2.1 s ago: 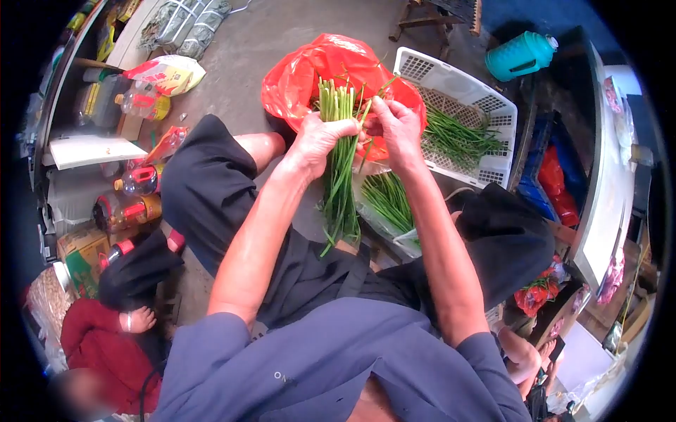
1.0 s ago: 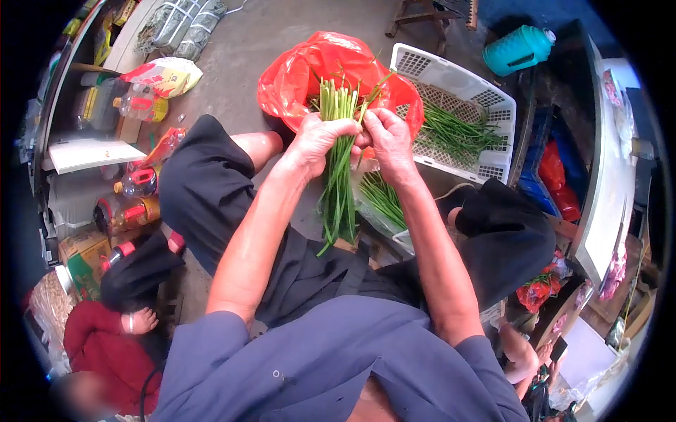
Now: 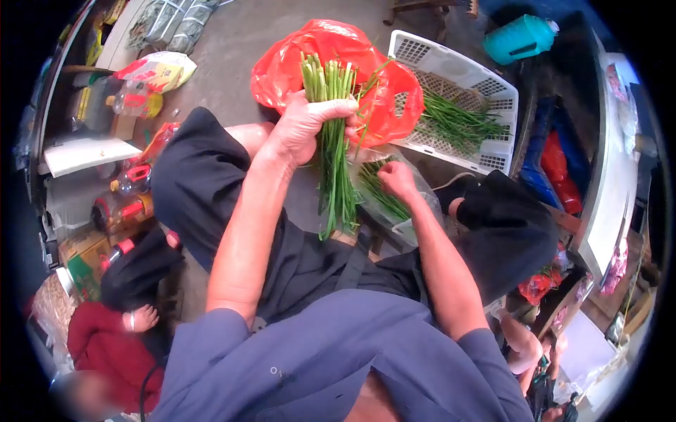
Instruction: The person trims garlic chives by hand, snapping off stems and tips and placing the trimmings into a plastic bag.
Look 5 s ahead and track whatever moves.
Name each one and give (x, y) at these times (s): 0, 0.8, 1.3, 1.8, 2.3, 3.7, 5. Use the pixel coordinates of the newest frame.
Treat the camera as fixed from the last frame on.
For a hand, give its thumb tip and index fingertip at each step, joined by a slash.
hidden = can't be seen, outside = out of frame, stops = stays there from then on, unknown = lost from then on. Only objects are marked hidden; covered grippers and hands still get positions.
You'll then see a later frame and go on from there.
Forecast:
bunch of garlic chives: (334, 137) (335, 138) (350, 156) (355, 156) (358, 156) (348, 151) (341, 143)
single garlic chive stalk: hidden (385, 175) (393, 157) (380, 158) (380, 158) (367, 149) hidden
left hand: (354, 104)/(351, 102) (360, 106)/(357, 107) (382, 144)/(383, 134) (388, 148)/(394, 128) (388, 144)/(389, 129) (376, 133)/(374, 127) (366, 114)/(365, 111)
right hand: (380, 174)/(380, 176) (390, 163)/(394, 164) (398, 133)/(399, 137) (401, 122)/(395, 133) (392, 125)/(389, 137) (398, 140)/(394, 154) (388, 158)/(388, 159)

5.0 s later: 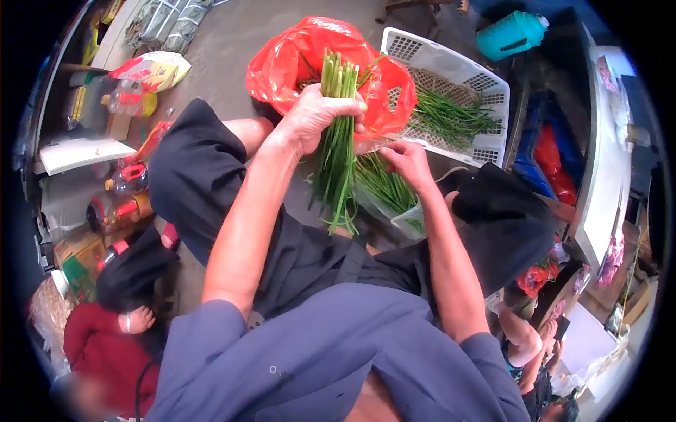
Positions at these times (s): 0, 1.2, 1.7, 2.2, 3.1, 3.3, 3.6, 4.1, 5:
bunch of garlic chives: (338, 132) (350, 142) (345, 140) (345, 139) (322, 135) (320, 131) (329, 136) (335, 138) (325, 132)
single garlic chive stalk: (378, 167) (381, 146) (375, 141) (373, 142) (347, 130) (346, 123) (354, 130) (352, 135) (337, 110)
left hand: (362, 103)/(361, 101) (384, 131)/(390, 114) (383, 123)/(374, 117) (382, 128)/(378, 118) (349, 120)/(343, 111) (346, 112)/(342, 105) (354, 114)/(352, 105) (362, 124)/(361, 112) (338, 94)/(334, 92)
right hand: (382, 151)/(383, 152) (403, 103)/(386, 102) (386, 124)/(381, 127) (384, 127)/(379, 133) (376, 53)/(374, 50) (375, 75)/(364, 80) (357, 101)/(355, 104) (369, 107)/(364, 111) (382, 123)/(378, 131)

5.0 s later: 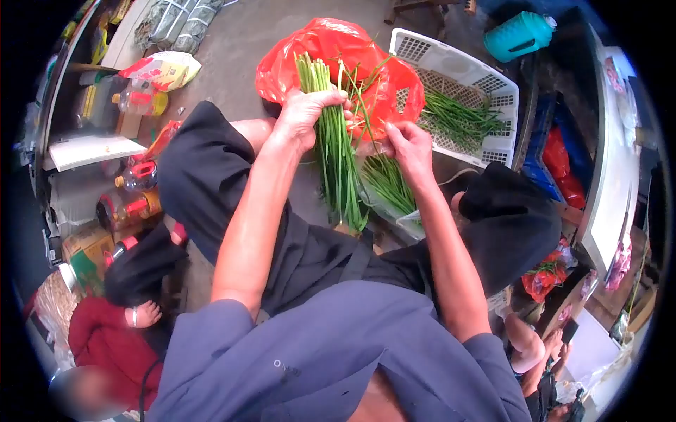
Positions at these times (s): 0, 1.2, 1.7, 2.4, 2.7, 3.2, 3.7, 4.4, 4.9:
bunch of garlic chives: (332, 133) (339, 127) (342, 139) (356, 148) (352, 144) (343, 140) (337, 133) (345, 138) (343, 138)
single garlic chive stalk: hidden hidden (394, 157) (386, 145) (379, 137) (370, 134) (360, 121) stops
left hand: (344, 95)/(341, 93) (362, 96)/(355, 91) (369, 114)/(366, 108) (388, 135)/(389, 121) (383, 127)/(381, 112) (373, 128)/(369, 113) (359, 113)/(355, 100) (369, 117)/(368, 106) (366, 117)/(364, 112)
right hand: (389, 124)/(385, 132) (383, 162)/(387, 162) (399, 145)/(403, 147) (398, 119)/(389, 119) (389, 122)/(384, 126) (393, 93)/(390, 100) (382, 69)/(376, 73) (371, 102)/(367, 107) (378, 103)/(372, 109)

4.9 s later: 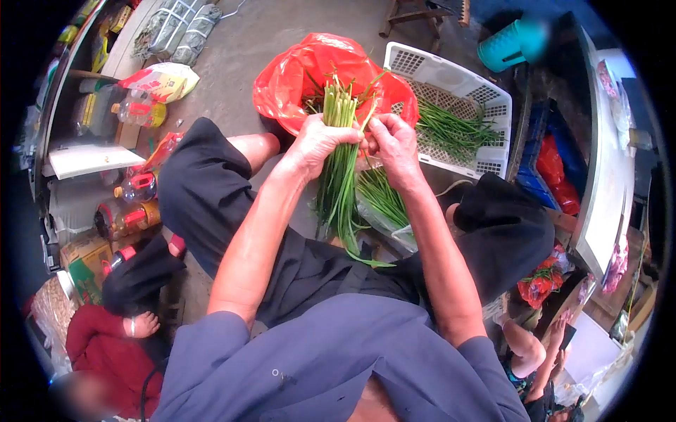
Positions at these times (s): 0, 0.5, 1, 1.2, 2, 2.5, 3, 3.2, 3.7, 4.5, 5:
bunch of garlic chives: (339, 155) (340, 157) (332, 147) (333, 146) (332, 142) (341, 159) (356, 169) (355, 168) (349, 164) (326, 156) (319, 161)
single garlic chive stalk: (357, 142) (358, 150) (345, 129) (346, 128) hidden hidden hidden hidden hidden hidden hidden
single garlic chive stalk: hidden hidden hidden hidden hidden (399, 170) (385, 174) (382, 167) (373, 165) (351, 156) (344, 139)
left hand: (361, 134)/(359, 130) (362, 142)/(361, 138) (349, 123)/(351, 117) (351, 123)/(350, 114) (349, 122)/(348, 115) (374, 140)/(369, 131) (391, 161)/(394, 144) (389, 155)/(390, 140) (382, 153)/(381, 138) (352, 143)/(355, 129) (342, 149)/(342, 134)
right hand: (372, 120)/(367, 126) (375, 91)/(373, 95) (376, 141)/(381, 155) (377, 192)/(380, 191) (376, 172)/(379, 169) (402, 152)/(402, 149) (400, 129)/(391, 131) (400, 130)/(391, 131) (385, 150)/(384, 155) (417, 88)/(413, 92) (406, 50)/(403, 51)

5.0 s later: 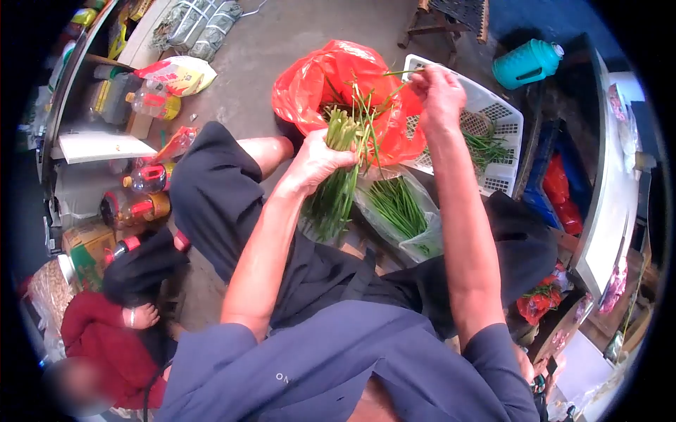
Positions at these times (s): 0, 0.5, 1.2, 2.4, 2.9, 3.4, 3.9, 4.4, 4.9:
bunch of garlic chives: (337, 169) (348, 167) (354, 171) (354, 172) (353, 175) (349, 174) stops
single garlic chive stalk: (362, 150) (367, 158) (371, 161) (369, 166) (369, 173) (366, 172) stops
left hand: (360, 159)/(361, 144) (367, 148)/(364, 139) (373, 154)/(373, 143) (374, 153)/(373, 142) (375, 160)/(374, 145) (372, 163)/(374, 147) (369, 154)/(368, 140) (373, 162)/(375, 148) (370, 161)/(367, 149)
right hand: (428, 66)/(425, 67) (374, 131)/(370, 134) (384, 136)/(377, 145) (377, 145)/(373, 151) (379, 148)/(385, 161) (392, 135)/(387, 145) (372, 142)/(368, 145) (378, 147)/(377, 155) (403, 124)/(397, 129)

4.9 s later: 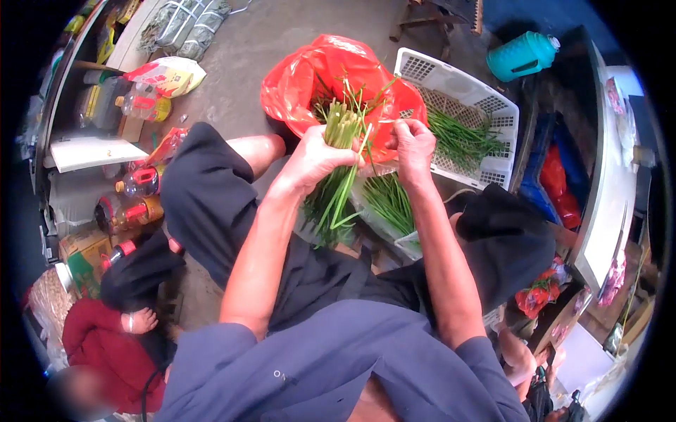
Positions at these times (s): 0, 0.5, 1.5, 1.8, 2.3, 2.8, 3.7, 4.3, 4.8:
bunch of garlic chives: (336, 171) (319, 147) (289, 130) (263, 101) (245, 93) (297, 137) (342, 173) (343, 168) (332, 168)
single garlic chive stalk: (355, 167) (337, 139) hidden hidden hidden hidden hidden hidden hidden
single garlic chive stalk: hidden hidden hidden hidden hidden (388, 185) (374, 172) (368, 177) (357, 175)
left hand: (361, 160)/(358, 147) (336, 132)/(337, 123) (290, 87)/(301, 71) (253, 48)/(268, 40) (226, 41)/(237, 31) (321, 103)/(321, 99) (383, 167)/(385, 149) (376, 162)/(377, 148) (363, 169)/(369, 151)
right hand: (395, 120)/(389, 125) (342, 112)/(352, 108) (381, 202)/(383, 204) (370, 186)/(371, 176) (370, 186)/(370, 184) (394, 168)/(394, 166) (401, 141)/(391, 143) (380, 150)/(376, 156) (382, 147)/(380, 152)

